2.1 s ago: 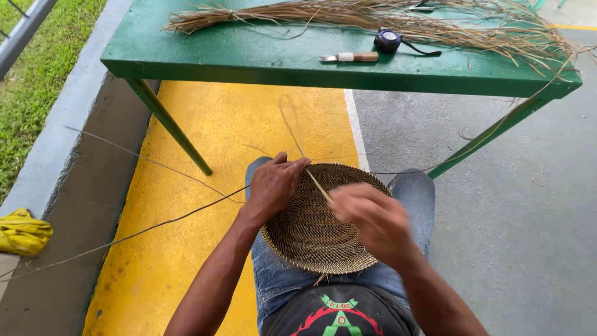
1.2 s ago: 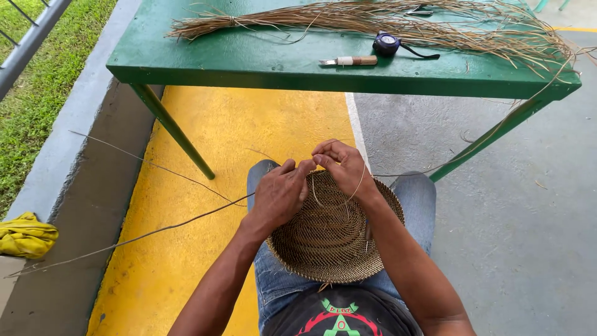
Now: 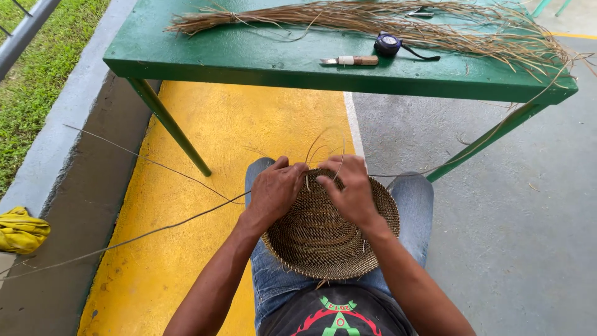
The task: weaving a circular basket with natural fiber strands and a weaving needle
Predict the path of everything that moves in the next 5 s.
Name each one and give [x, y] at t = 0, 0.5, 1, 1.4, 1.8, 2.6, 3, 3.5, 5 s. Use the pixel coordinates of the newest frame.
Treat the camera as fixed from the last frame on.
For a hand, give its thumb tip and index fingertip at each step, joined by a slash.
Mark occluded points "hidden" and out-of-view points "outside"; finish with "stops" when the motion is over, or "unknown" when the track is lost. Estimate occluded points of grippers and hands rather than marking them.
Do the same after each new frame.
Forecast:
thin pale fiber strand: [322, 149] [319, 137] [311, 176] [309, 172] [316, 179] [356, 203] [358, 199] [358, 205] [318, 126]
left hand: [305, 176]/[303, 170] [304, 179]/[310, 167] [303, 180]/[310, 167] [304, 179]/[308, 166] [301, 171]/[309, 154] [315, 169]/[304, 167] [310, 164]/[300, 160] [309, 167]/[307, 163] [301, 169]/[314, 157]
right hand: [329, 170]/[330, 161] [308, 161]/[311, 160] [324, 193]/[315, 190] [311, 201]/[305, 192] [332, 200]/[321, 199] [332, 165]/[334, 163] [332, 166]/[332, 160] [330, 168]/[329, 162] [314, 175]/[314, 171]

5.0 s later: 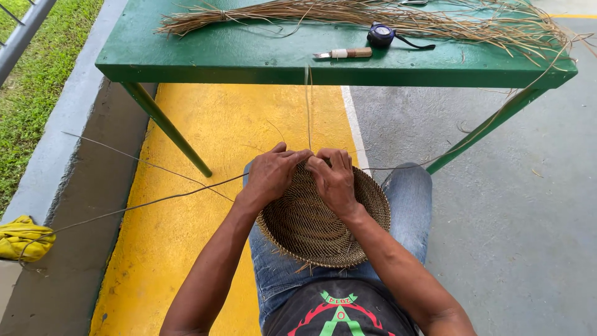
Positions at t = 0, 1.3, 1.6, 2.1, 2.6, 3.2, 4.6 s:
thin pale fiber strand: [310, 121] [322, 174] [322, 166] [313, 143] [317, 148] [308, 149] [349, 194]
left hand: [296, 165]/[308, 153] [296, 162]/[295, 155] [296, 163]/[293, 156] [298, 162]/[298, 158] [298, 164]/[302, 158] [295, 166]/[306, 157] [310, 170]/[312, 158]
right hand: [308, 171]/[308, 166] [307, 152]/[307, 146] [307, 151]/[306, 152] [338, 150]/[346, 137] [312, 148]/[314, 147] [304, 182]/[303, 178] [319, 168]/[321, 159]

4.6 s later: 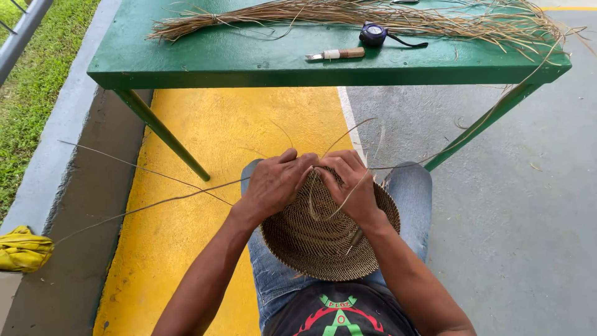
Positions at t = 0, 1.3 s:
left hand: [310, 171]/[311, 159] [306, 166]/[289, 164]

